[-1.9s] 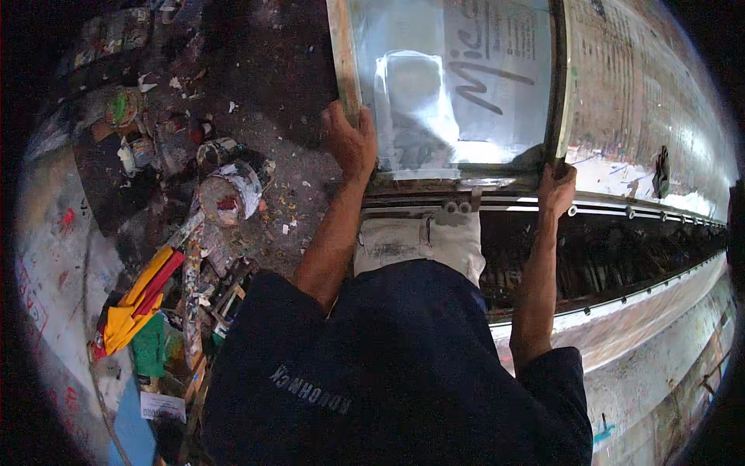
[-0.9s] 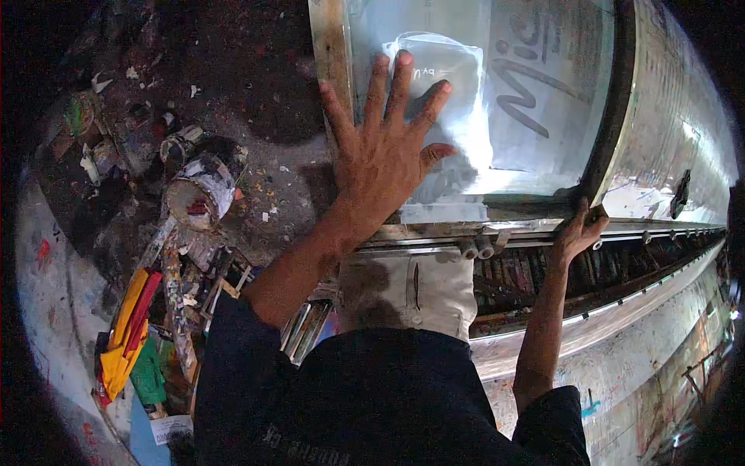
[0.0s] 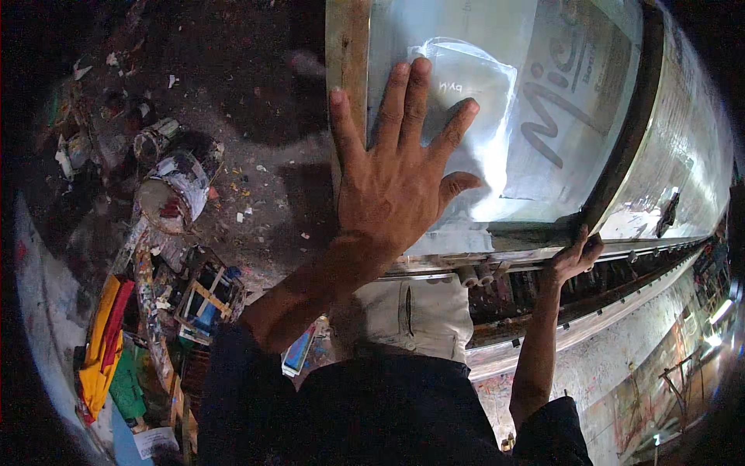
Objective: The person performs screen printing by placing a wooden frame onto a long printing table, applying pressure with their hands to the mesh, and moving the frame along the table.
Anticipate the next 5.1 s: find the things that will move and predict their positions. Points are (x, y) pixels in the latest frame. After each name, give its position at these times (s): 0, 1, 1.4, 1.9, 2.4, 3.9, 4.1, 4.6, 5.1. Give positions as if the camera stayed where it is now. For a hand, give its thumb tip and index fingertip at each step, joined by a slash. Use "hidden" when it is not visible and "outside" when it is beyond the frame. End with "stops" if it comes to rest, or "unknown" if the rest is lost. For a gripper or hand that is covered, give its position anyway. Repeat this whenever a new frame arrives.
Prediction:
wooden screen printing frame: (501, 105) (632, 114) (662, 121) stops
clear plastic film sheet: hidden hidden (525, 99) (457, 110) (460, 111) (471, 110) (480, 114) (499, 112) (495, 116)
left hand: (478, 182)/(472, 110) (602, 123)/(598, 101) (598, 126)/(591, 98) (387, 74)/(315, 68) (390, 80)/(334, 74) (405, 77)/(376, 42) (428, 87)/(414, 61) (437, 97)/(411, 69) (441, 97)/(413, 66)
right hand: (586, 228)/(585, 229) (644, 202)/(643, 203) (650, 195)/(662, 199) (522, 91)/(555, 91) (527, 82)/(532, 88) (524, 83)/(531, 87) (533, 83)/(537, 94) outside (461, 44)/(460, 21)

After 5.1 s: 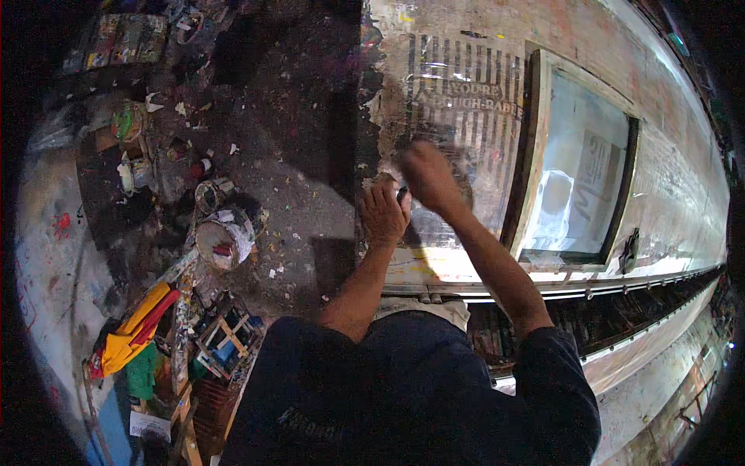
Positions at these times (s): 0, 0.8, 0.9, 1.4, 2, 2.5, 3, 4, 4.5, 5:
wooden screen printing frame: (580, 165) (580, 165) (580, 165) (535, 168) (450, 178) (443, 193) (429, 194) stops
left hand: (406, 196)/(390, 180) (485, 198)/(468, 186) (512, 206)/(496, 189) (455, 196)/(440, 182) (365, 212)/(346, 200) (377, 224)/(365, 203) (392, 240)/(403, 206) (389, 240)/(404, 207) (386, 238)/(402, 207) unknown
right hand: (415, 166)/(414, 152) (595, 235)/(607, 236) (606, 237)/(616, 240) (570, 246)/(575, 243) (518, 254)/(528, 253) (511, 259)/(532, 257) (404, 229)/(407, 197) stops

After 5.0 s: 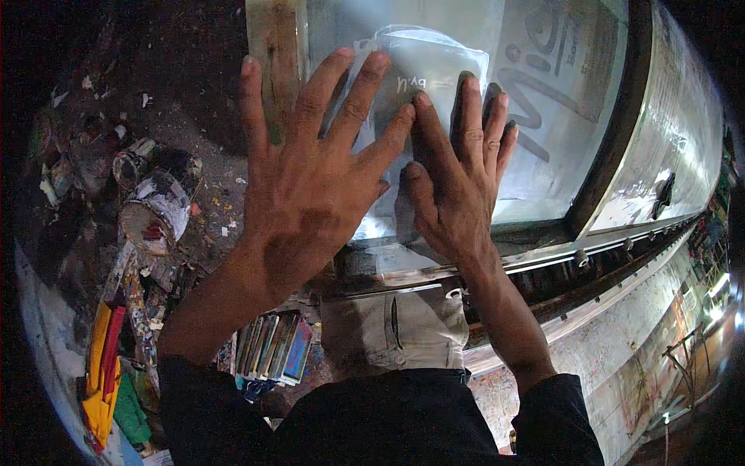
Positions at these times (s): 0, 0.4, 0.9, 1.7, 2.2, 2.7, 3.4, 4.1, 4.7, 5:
wooden screen printing frame: (471, 93) (471, 93) (469, 95) (468, 99) (465, 104) (472, 104) (513, 105) (582, 78) (654, 114) (654, 114)
clear plastic film sheet: hidden hidden hidden hidden hidden hidden hidden hidden (489, 88) (480, 100)

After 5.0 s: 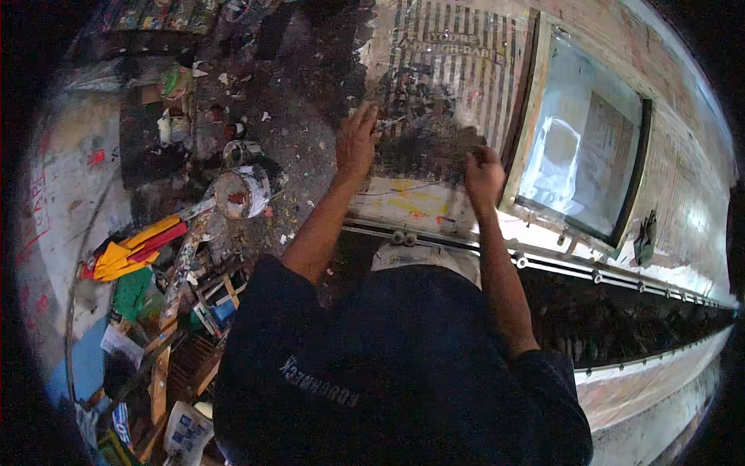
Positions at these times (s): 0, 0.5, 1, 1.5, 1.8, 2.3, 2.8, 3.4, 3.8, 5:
clear plastic film sheet: (419, 134) (410, 138) (398, 135) (393, 134) (395, 134) (401, 140) (402, 141) (403, 139) (400, 138) (425, 131)
left hand: (379, 131)/(373, 107) (386, 140)/(379, 108) (370, 133)/(373, 109) (369, 131)/(375, 109) (368, 134)/(374, 109) (366, 133)/(374, 111) (364, 131)/(374, 107) (362, 132)/(374, 109) (361, 133)/(375, 108) (516, 151)/(504, 134)
right hand: (466, 157)/(477, 149) (431, 145)/(455, 143) (421, 135)/(429, 138) (415, 128)/(419, 134) (424, 125)/(431, 126) (437, 138)/(450, 142) (437, 138)/(452, 140) (435, 137)/(451, 142) (431, 136)/(449, 143) (610, 226)/(617, 232)

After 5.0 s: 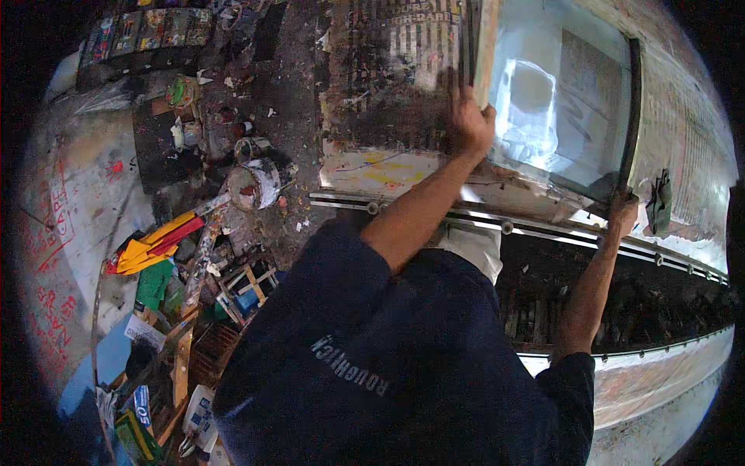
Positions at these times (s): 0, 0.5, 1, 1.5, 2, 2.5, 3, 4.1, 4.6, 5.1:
wooden screen printing frame: (561, 99) (400, 96) (395, 105) (383, 106) (385, 105) (380, 104) (386, 104) (400, 80) (400, 80) (404, 85)
left hand: (489, 109)/(473, 93) (329, 133)/(318, 130) (327, 139)/(316, 131) (347, 140)/(351, 111) (344, 145)/(351, 112) (343, 148)/(352, 116) (346, 147)/(354, 115) (353, 128)/(357, 106) (358, 135)/(360, 114) (370, 99)/(364, 93)
right hand: (617, 189)/(626, 197) (499, 181)/(515, 178) (494, 181)/(511, 183) (376, 149)/(372, 118) (365, 148)/(361, 117) unknown

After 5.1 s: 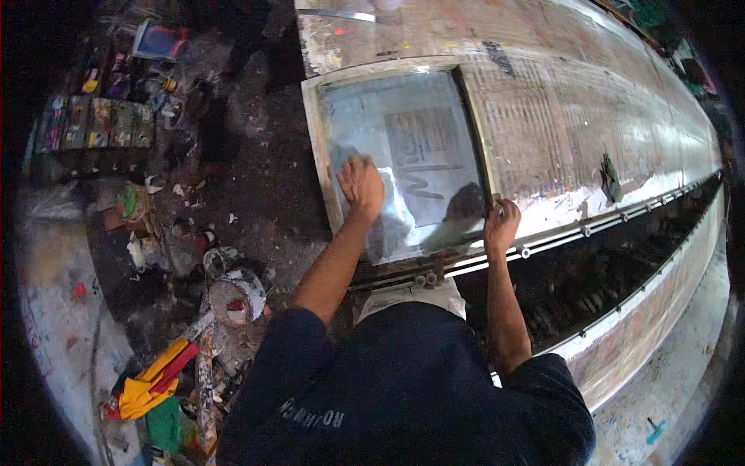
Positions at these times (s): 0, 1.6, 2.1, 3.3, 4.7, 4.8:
wooden screen printing frame: (402, 163) (407, 164) (443, 147) (559, 125) (550, 126) (550, 126)
left hand: (379, 183)/(370, 178) (340, 201)/(327, 202) (375, 183)/(358, 180) (393, 184)/(389, 177) (413, 225)/(394, 183) (415, 227)/(396, 188)
right hand: (495, 208)/(500, 198) (489, 203)/(497, 197) (522, 195)/(526, 198) (551, 189)/(561, 180) (424, 255)/(426, 234) (425, 255)/(425, 236)

